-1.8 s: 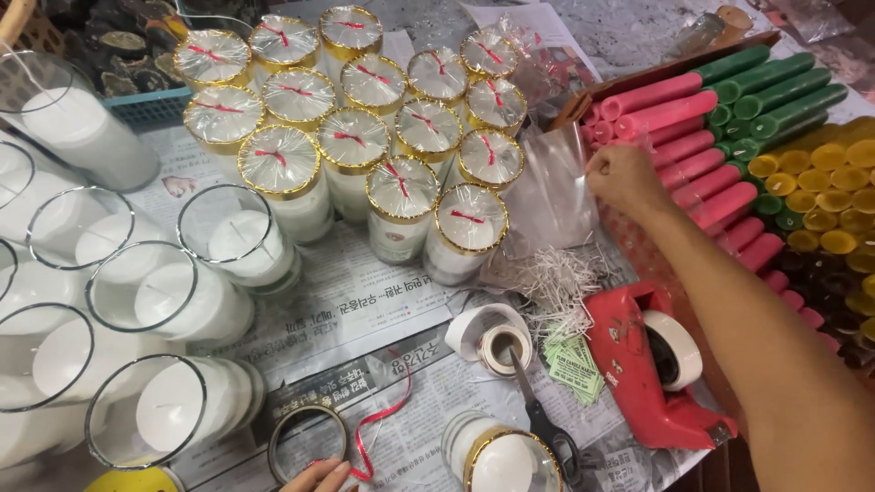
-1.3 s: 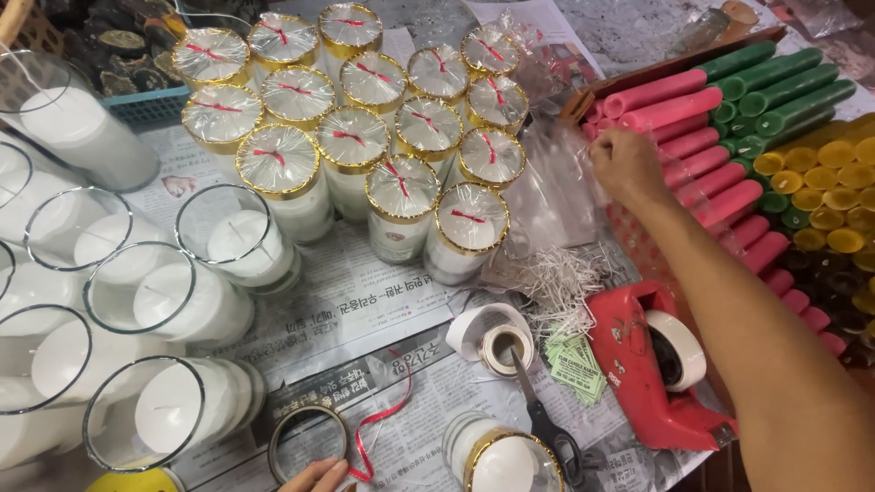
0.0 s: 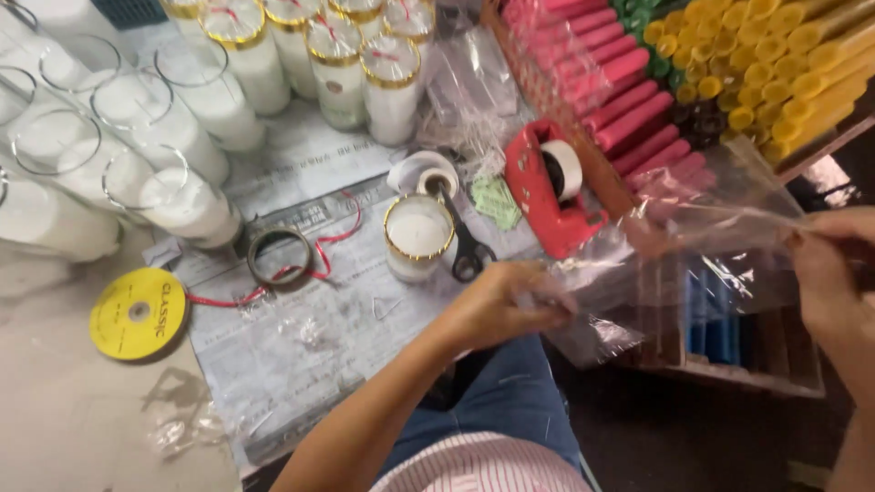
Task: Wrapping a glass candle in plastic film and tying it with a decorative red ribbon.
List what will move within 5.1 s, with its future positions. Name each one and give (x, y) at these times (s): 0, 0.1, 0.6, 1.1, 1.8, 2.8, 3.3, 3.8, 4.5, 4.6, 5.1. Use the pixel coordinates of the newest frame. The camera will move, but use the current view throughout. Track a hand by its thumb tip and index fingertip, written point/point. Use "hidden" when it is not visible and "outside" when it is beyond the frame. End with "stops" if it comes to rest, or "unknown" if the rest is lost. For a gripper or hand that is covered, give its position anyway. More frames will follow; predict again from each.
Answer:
white glass candle with gold rim: (417, 238) (417, 238) (417, 238) (417, 238) (417, 238) (417, 238) (417, 238) (437, 243) (448, 268) (447, 269) (422, 243)
clear plastic wrapping film: (670, 253) (646, 265) (544, 309) (532, 327) (496, 268) (423, 342) (359, 308) (362, 288) (384, 301) (385, 300) (403, 279)
left hand: (563, 316)/(569, 300) (533, 304)/(538, 300) (528, 353)/(500, 358) (525, 356)/(532, 334) (471, 317)/(455, 327) (404, 314)/(392, 331) (333, 328)/(353, 306) (333, 301)/(343, 264) (413, 290)/(400, 241) (408, 294)/(396, 239) (384, 255)/(377, 219)
right hand: (789, 232)/(797, 237) (770, 248)/(789, 244) (545, 350)/(550, 332) (545, 335)/(546, 323) (503, 332)/(509, 331) (454, 401)/(457, 386) (426, 296)/(431, 245) (437, 256)/(452, 185) (455, 295)/(495, 236) (448, 298)/(487, 235) (430, 270)/(437, 194)

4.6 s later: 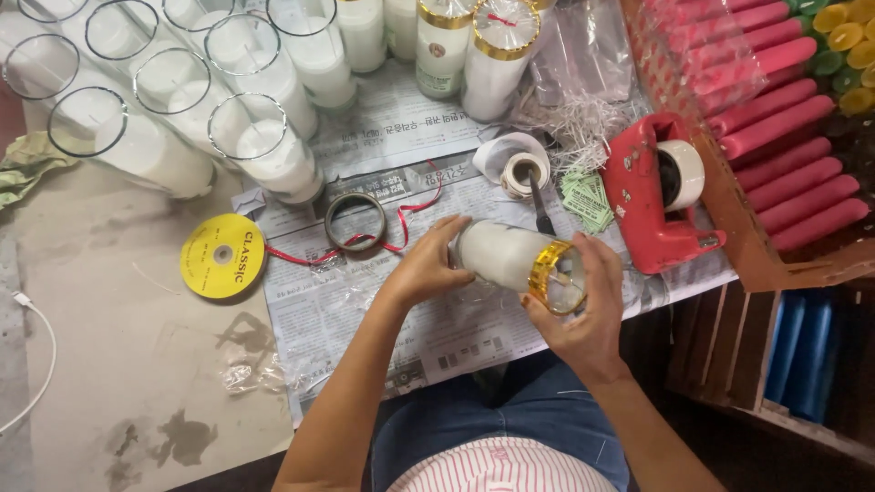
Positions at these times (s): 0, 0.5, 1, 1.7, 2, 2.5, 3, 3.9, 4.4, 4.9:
white glass candle with gold rim: (520, 261) (502, 231) (513, 236) (513, 236) (513, 236) (513, 236) (513, 236) (547, 287) (537, 272) (507, 263)
clear plastic wrapping film: (451, 284) (475, 267) (496, 263) (512, 210) (517, 209) (531, 213) (545, 186) (566, 272) (552, 269) (492, 264)
black-handled scissors: (544, 223) (544, 223) (544, 223) (544, 223) (544, 223) (542, 264) (591, 220) (615, 267) stops
left hand: (473, 280)/(468, 219) (455, 236)/(453, 196) (460, 237)/(462, 239) (485, 229)/(481, 171) (487, 239)/(482, 217) (525, 284)/(507, 241) (539, 261)/(512, 269) (560, 172)/(546, 206) (595, 156)/(548, 204) (390, 204)/(400, 235)
right hand: (519, 295)/(577, 235) (506, 263)/(528, 180) (536, 241)/(534, 237) (631, 219)/(630, 179) (594, 206)/(588, 183) (538, 221)/(553, 205) (586, 232)/(588, 211) (489, 349)/(507, 314) (534, 308)/(545, 297) (613, 259)/(615, 264)

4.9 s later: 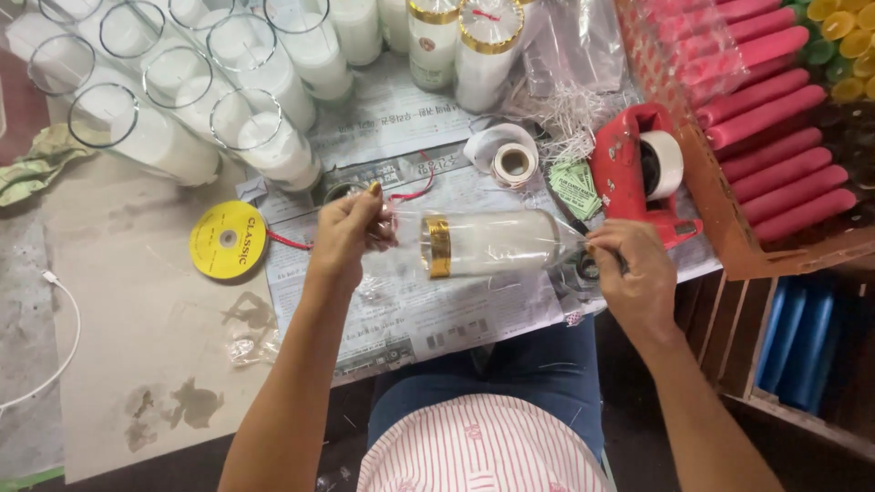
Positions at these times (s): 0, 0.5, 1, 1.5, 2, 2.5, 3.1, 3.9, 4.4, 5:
white glass candle with gold rim: (489, 243) (494, 231) (496, 229) (498, 250) (504, 252) (504, 252) (506, 241) (508, 240) (501, 235) (495, 227)
clear plastic wrapping film: (472, 243) (463, 234) (472, 232) (471, 253) (489, 254) (488, 254) (491, 243) (493, 241) (491, 238) (485, 230)
left hand: (379, 187)/(389, 216) (372, 190)/(380, 206) (378, 212)/(366, 225) (382, 222)/(361, 197) (465, 243)/(459, 245) (467, 247)/(462, 246) (464, 235)/(456, 240) (460, 236)/(477, 229) (450, 267)/(469, 215) (452, 263)/(463, 210)
right hand: (590, 241)/(590, 246) (586, 223)/(587, 221) (594, 216)/(597, 218) (587, 231)/(591, 234) (546, 269)/(557, 218) (546, 254)/(546, 240) (553, 234)/(557, 233) (562, 229)/(565, 235) (705, 207)/(699, 207) (706, 233)/(706, 234)

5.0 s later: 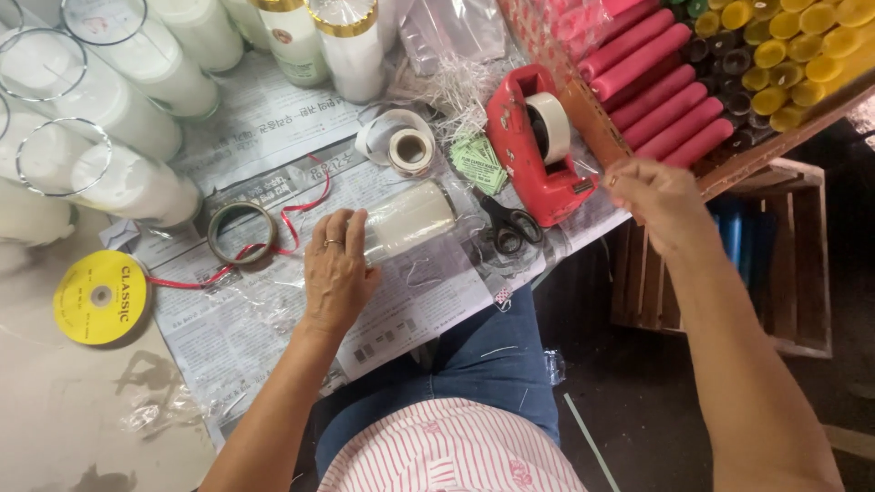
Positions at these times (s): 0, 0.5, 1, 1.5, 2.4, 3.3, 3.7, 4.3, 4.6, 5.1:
white glass candle with gold rim: (403, 223) (402, 223) (406, 223) (406, 224) (405, 221) (399, 231) (387, 244) (431, 211) (399, 214) (381, 231)
clear plastic wrapping film: (392, 228) (390, 229) (396, 229) (394, 229) (394, 226) (380, 250) (378, 250) (433, 208) (400, 211) (381, 227)
left hand: (367, 269)/(361, 213) (370, 269)/(362, 212) (361, 259)/(365, 212) (362, 263)/(365, 212) (367, 271)/(363, 212) (373, 273)/(333, 212) (374, 285)/(341, 212) (449, 208)/(427, 170) (401, 250)/(366, 185) (388, 195)/(390, 167)
right hand: (602, 189)/(602, 190) (527, 220)/(524, 216) (426, 199)/(427, 179) (531, 143)/(532, 139) (582, 212)/(586, 215) (353, 230)/(361, 206) (370, 192)/(369, 184) (426, 232)/(438, 217) (397, 261)/(423, 187) (369, 254)/(383, 221)

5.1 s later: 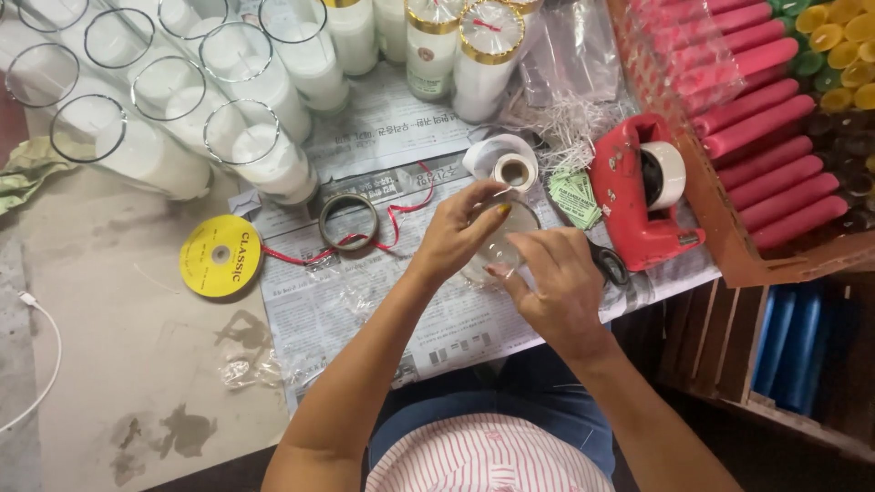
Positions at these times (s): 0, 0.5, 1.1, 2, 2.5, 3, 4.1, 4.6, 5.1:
white glass candle with gold rim: (500, 243) (493, 239) (507, 238) (504, 238) (498, 236) (500, 236) (504, 241) (495, 243) (525, 284)
clear plastic wrapping film: (500, 239) (493, 236) (508, 237) (505, 236) (500, 233) (502, 234) (505, 238) (496, 239) (525, 284)
left hand: (510, 211)/(514, 187) (508, 251)/(508, 211) (518, 239)/(511, 213) (510, 231)/(505, 222) (495, 226)/(494, 228) (495, 225)/(492, 226) (486, 226)/(496, 226) (463, 233)/(456, 203) (488, 246)/(530, 257)
right hand: (490, 262)/(509, 235) (507, 233)/(500, 228) (681, 219)/(679, 218) (556, 264)/(555, 254) (505, 230)/(524, 203) (685, 198)/(688, 197) (552, 268)/(541, 253) (482, 223)/(487, 195) (553, 243)/(533, 252)

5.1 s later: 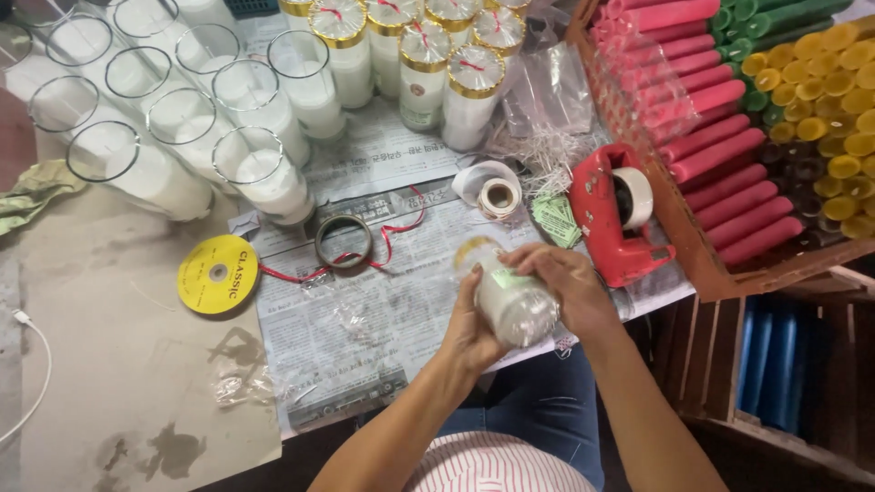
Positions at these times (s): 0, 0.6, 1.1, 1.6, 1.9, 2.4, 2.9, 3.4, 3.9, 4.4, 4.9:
white glass candle with gold rim: (509, 294) (484, 252) (492, 262) (480, 275) (479, 267) (477, 253) stops
clear plastic wrapping film: (509, 294) (490, 241) (502, 241) (505, 227) (519, 229) (482, 240) stops
thin white twist tie: hidden hidden hidden hidden hidden hidden (561, 114) (626, 85) (594, 145) (626, 175) hidden
left hand: (474, 260)/(515, 272) (511, 293)/(479, 217) (496, 237)/(508, 221) (509, 209)/(514, 208) (518, 216)/(520, 218) (477, 165)/(465, 139) (552, 147)/(567, 94) (536, 135)/(529, 146) (564, 137)/(557, 150) (585, 173)/(585, 181) (415, 203)/(433, 155)
right hand: (532, 253)/(515, 263) (489, 243)/(498, 221) (510, 285)/(520, 217) (462, 262)/(469, 218) (474, 264)/(473, 203) (560, 166)/(563, 153) (562, 126)/(557, 122) (629, 75)/(628, 76) (623, 154)/(611, 160) (727, 159)/(645, 207) (551, 278)/(553, 233)

